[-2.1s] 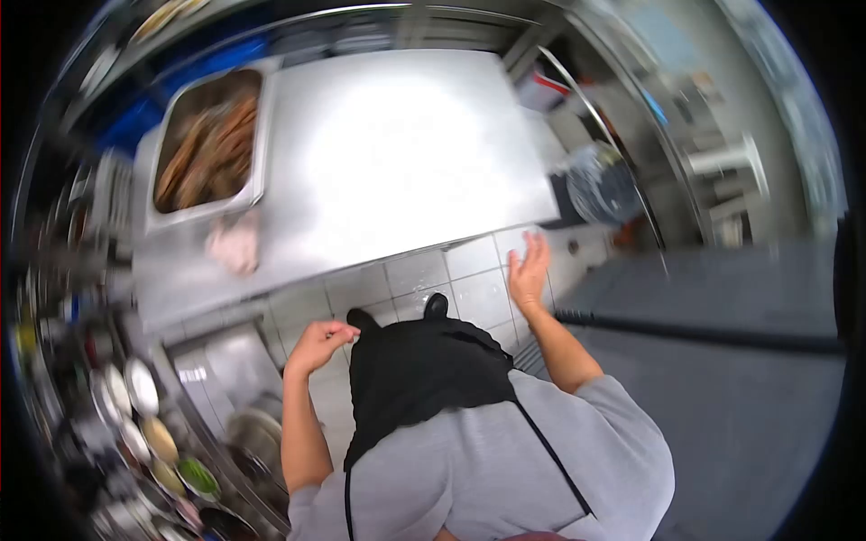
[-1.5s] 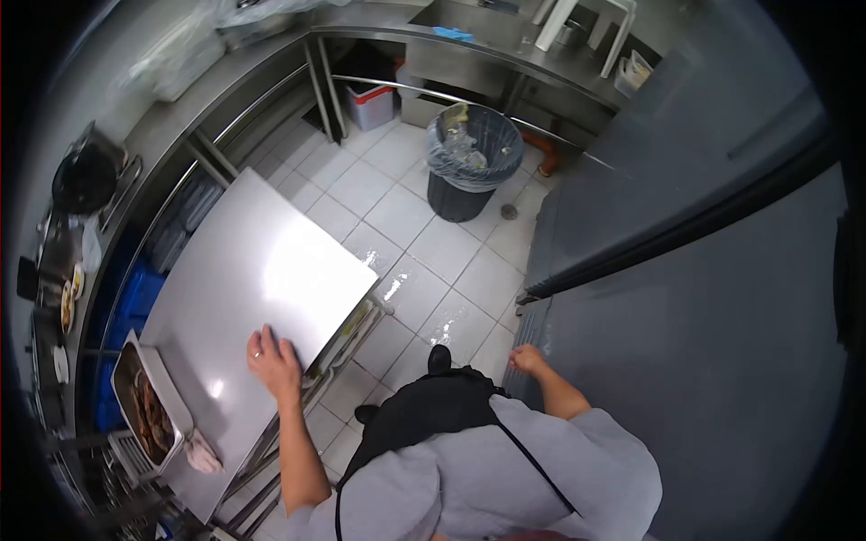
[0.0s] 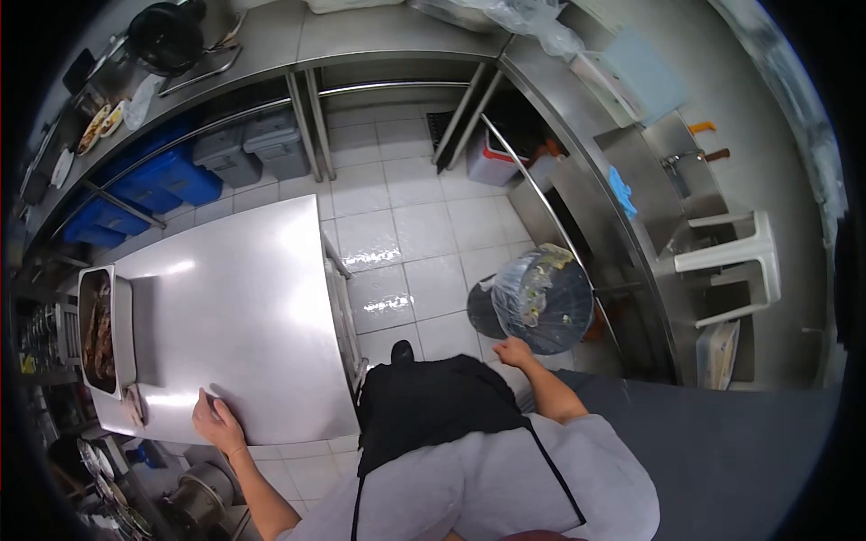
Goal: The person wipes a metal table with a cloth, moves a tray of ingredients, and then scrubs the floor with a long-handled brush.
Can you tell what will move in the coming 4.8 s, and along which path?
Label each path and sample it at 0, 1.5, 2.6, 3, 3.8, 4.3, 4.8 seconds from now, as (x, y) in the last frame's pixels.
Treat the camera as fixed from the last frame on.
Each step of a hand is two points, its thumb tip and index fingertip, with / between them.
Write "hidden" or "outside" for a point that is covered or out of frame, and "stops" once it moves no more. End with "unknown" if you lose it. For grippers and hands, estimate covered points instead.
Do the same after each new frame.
left hand: (213, 399)/(200, 389) (241, 290)/(216, 331) (211, 255)/(213, 301) (198, 238)/(210, 277) (56, 247)/(57, 248) (47, 239)/(46, 237) (73, 276)/(75, 271)
right hand: (493, 346)/(500, 354) (362, 143)/(368, 146) (233, 163)/(251, 146) (165, 185)/(171, 182) (142, 203)/(146, 200) (94, 234)/(98, 231) (45, 230)/(43, 225)

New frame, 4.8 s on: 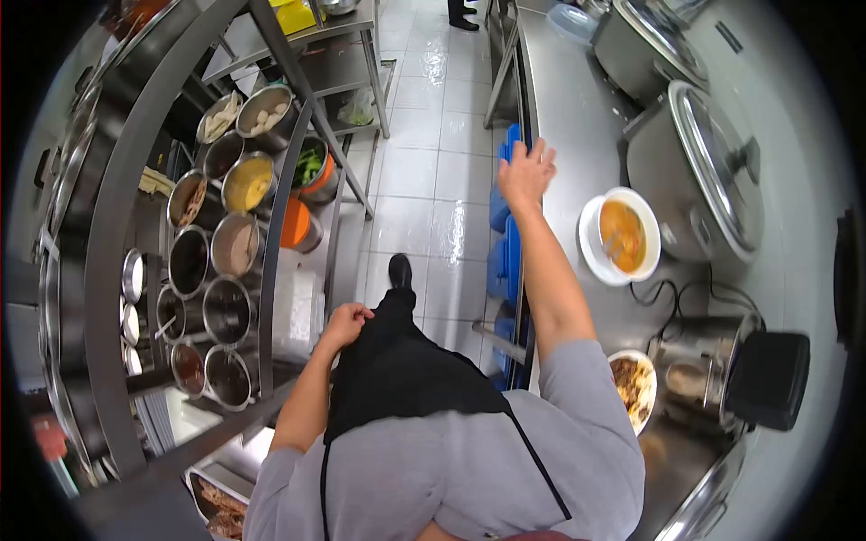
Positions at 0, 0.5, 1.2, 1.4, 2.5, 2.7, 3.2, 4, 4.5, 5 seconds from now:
left hand: (356, 321)/(369, 316) (395, 146)/(403, 148) (411, 33)/(406, 39) (410, 8)/(406, 10) outside outside outside outside outside outside
right hand: (503, 164)/(519, 148) (522, 142)/(544, 124) outside outside outside outside outside outside outside outside

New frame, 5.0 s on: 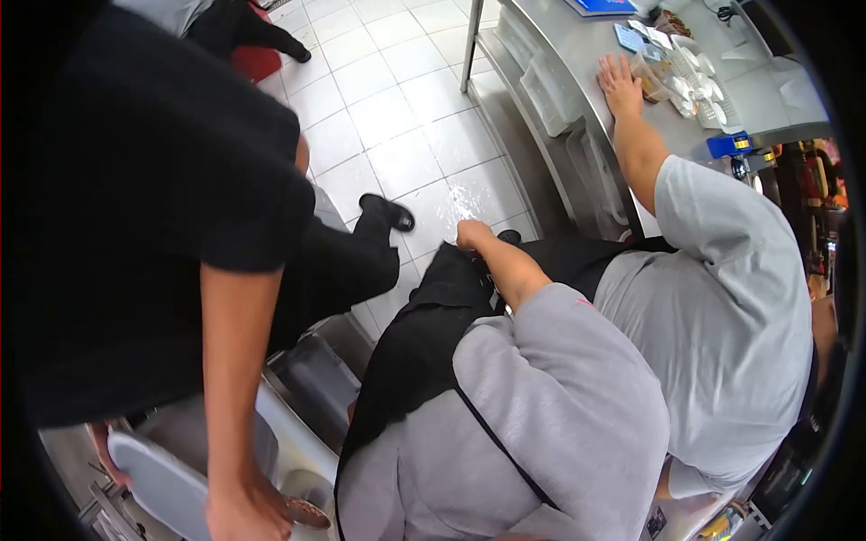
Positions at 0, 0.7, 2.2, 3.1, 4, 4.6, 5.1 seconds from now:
long-handled grey floor brush: hidden hidden (227, 10) (227, 10) outside outside outside
left hand: (360, 366)/(363, 367) (347, 220)/(349, 223) (297, 71)/(300, 76) outside/(283, 1) outside outside outside
right hand: (464, 239)/(466, 236) (444, 121)/(453, 129) outside outside outside outside outside

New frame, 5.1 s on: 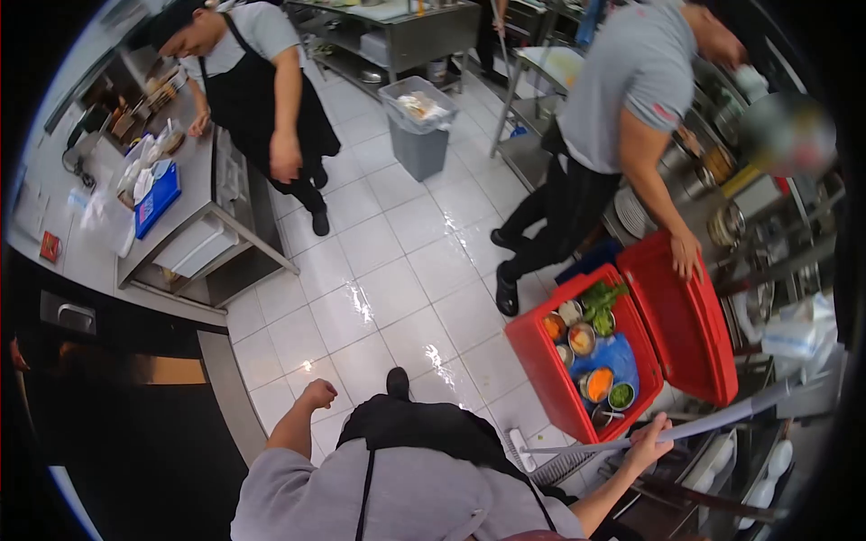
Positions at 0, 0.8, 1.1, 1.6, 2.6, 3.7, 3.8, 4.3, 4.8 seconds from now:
long-handled grey floor brush: (606, 445) (405, 95) (345, 66) (320, 42) (295, 8) outside outside outside outside
left hand: (331, 397)/(335, 396) (309, 399)/(314, 398) (350, 366)/(350, 370) (296, 201)/(298, 206) (267, 122)/(264, 126) (257, 60)/(259, 61) (258, 49)/(261, 50) (260, 34)/(262, 33) (258, 8)/(258, 9)
right hand: (664, 414)/(652, 431) (415, 56)/(419, 73) (349, 31)/(353, 43) (332, 7)/(335, 17) outside outside outside outside outside

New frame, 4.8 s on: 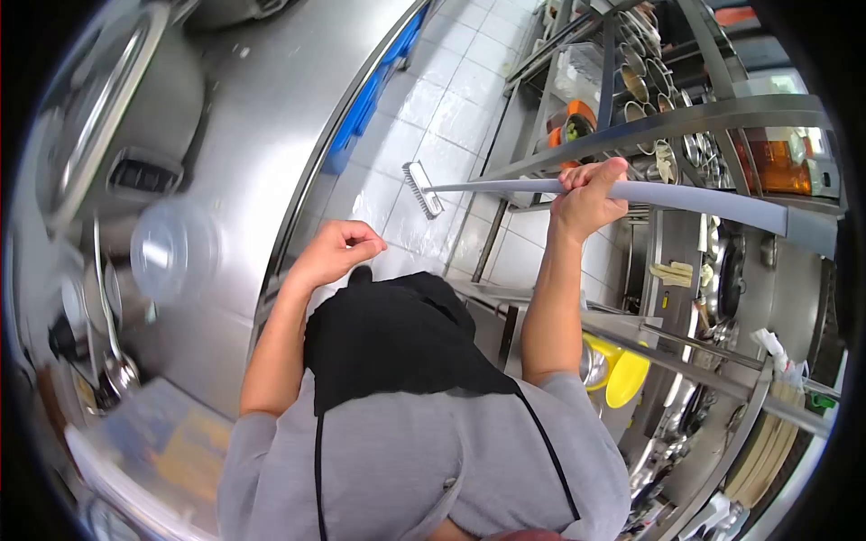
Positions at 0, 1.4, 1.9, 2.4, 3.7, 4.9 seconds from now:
long-handled grey floor brush: (521, 185) outside outside outside outside outside
left hand: (379, 248)/(379, 253) outside outside outside outside (642, 3)/(645, 6)
right hand: (622, 163)/(593, 182) outside outside outside outside outside

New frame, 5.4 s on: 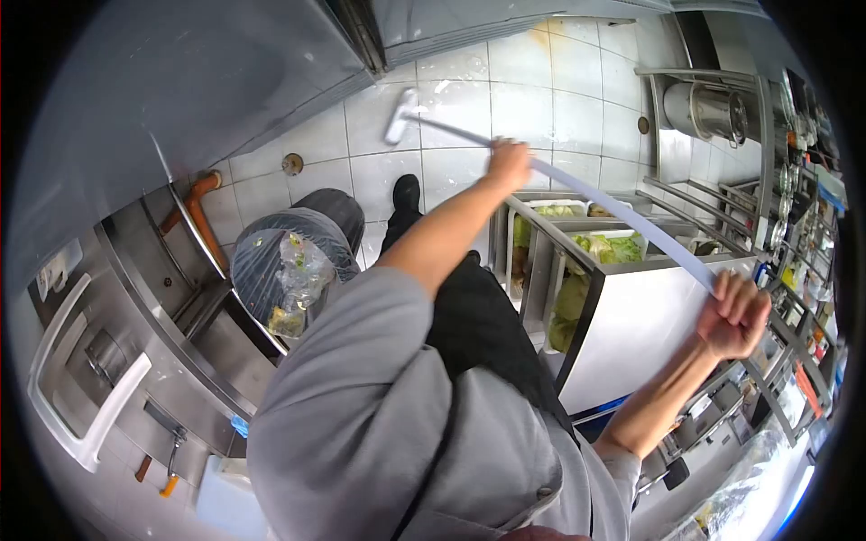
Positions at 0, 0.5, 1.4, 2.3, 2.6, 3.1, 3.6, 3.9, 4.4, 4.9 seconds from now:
long-handled grey floor brush: (558, 174) (592, 174) (714, 179) (697, 136) (707, 145) (697, 167) (694, 159) (690, 150) (704, 127) (726, 91)
left hand: (522, 166)/(522, 160) (524, 157)/(513, 160) (648, 162)/(647, 157) (649, 104)/(647, 105) (658, 124)/(657, 123) (658, 154)/(656, 152) (657, 144)/(657, 147) (657, 141)/(656, 141) (668, 117)/(670, 114) (697, 84)/(699, 84)
right hand: (769, 308)/(746, 324) (774, 263)/(759, 267) (815, 311)/(800, 309) (764, 245)/(748, 240) (774, 255)/(762, 252) (765, 273)/(756, 272) (756, 248)/(742, 247) (732, 219)/(720, 220) (747, 204)/(738, 199) (769, 144)/(760, 143)

